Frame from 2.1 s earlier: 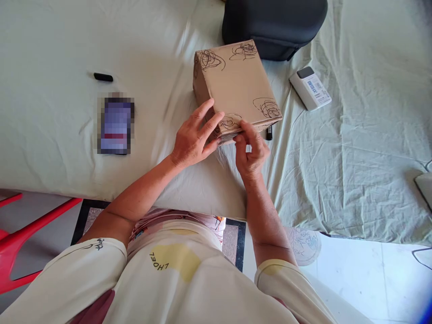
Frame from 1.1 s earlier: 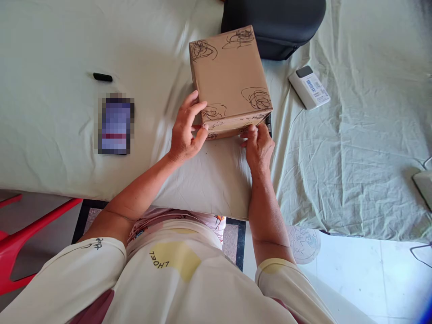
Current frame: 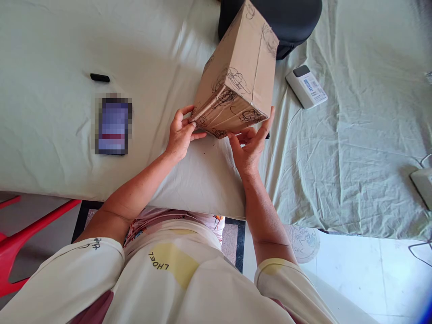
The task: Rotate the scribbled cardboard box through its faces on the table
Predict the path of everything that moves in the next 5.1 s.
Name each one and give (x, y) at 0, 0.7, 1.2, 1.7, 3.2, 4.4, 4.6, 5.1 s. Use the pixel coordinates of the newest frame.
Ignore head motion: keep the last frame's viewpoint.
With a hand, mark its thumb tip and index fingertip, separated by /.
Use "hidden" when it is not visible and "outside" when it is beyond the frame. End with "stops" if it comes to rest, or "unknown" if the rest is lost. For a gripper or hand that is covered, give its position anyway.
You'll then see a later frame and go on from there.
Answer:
scribbled cardboard box: (236, 76) (215, 66) (221, 70) (226, 71) (220, 89) (229, 90) (224, 85) (215, 80)
left hand: (198, 120)/(194, 109) (203, 119)/(185, 96) (208, 127)/(177, 93) (207, 118)/(189, 93) (200, 120)/(182, 92) (210, 122)/(178, 90) (197, 113)/(167, 84) (184, 114)/(161, 76)
right hand: (227, 133)/(266, 106) (218, 143)/(222, 119) (208, 150)/(213, 121) (208, 148)/(211, 120) (236, 131)/(250, 114) (230, 130)/(261, 102) (248, 127)/(275, 103) (252, 132)/(260, 111)

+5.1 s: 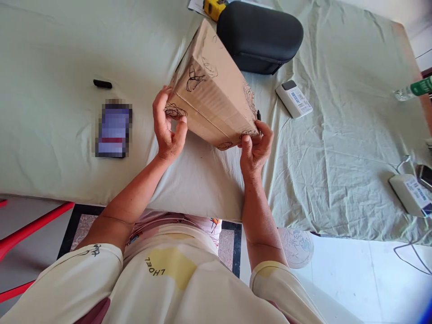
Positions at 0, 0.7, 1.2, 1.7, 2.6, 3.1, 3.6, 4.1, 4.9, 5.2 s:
scribbled cardboard box: (213, 90) (238, 85) (244, 85) (242, 94) (242, 92) (217, 100) (224, 101) (215, 100) (224, 100) (224, 100)
black marker pen: (259, 117) (259, 117) (259, 117) (259, 117) (259, 117) (259, 117) (259, 117) (259, 117) (265, 132) (265, 133)
left hand: (183, 120)/(162, 85) (206, 134)/(187, 95) (209, 139)/(198, 108) (208, 135)/(210, 114) (203, 129)/(213, 114) (202, 128)/(204, 112) (199, 130)/(194, 99) (192, 123)/(185, 100) (192, 124)/(193, 101) (191, 123)/(193, 103)
right hand: (246, 138)/(253, 119) (218, 142)/(220, 149) (236, 141)/(226, 148) (224, 139)/(214, 150) (257, 133)/(272, 112) (238, 132)/(238, 133) (240, 132)/(247, 124) (254, 129)/(246, 127) (255, 140)/(262, 133) (263, 135)/(262, 130)

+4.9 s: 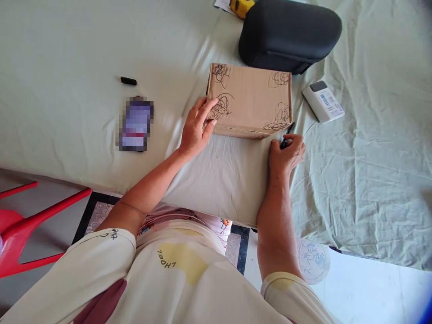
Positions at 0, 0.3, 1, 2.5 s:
black marker pen: (288, 137) (289, 138) (235, 150) (290, 135)
left hand: (212, 123)/(215, 100) (212, 122)/(215, 102) (217, 126)/(215, 102) (150, 115)/(127, 93)
right hand: (275, 144)/(282, 137) (285, 139)/(283, 134) (227, 160)/(224, 152) (270, 139)/(276, 130)

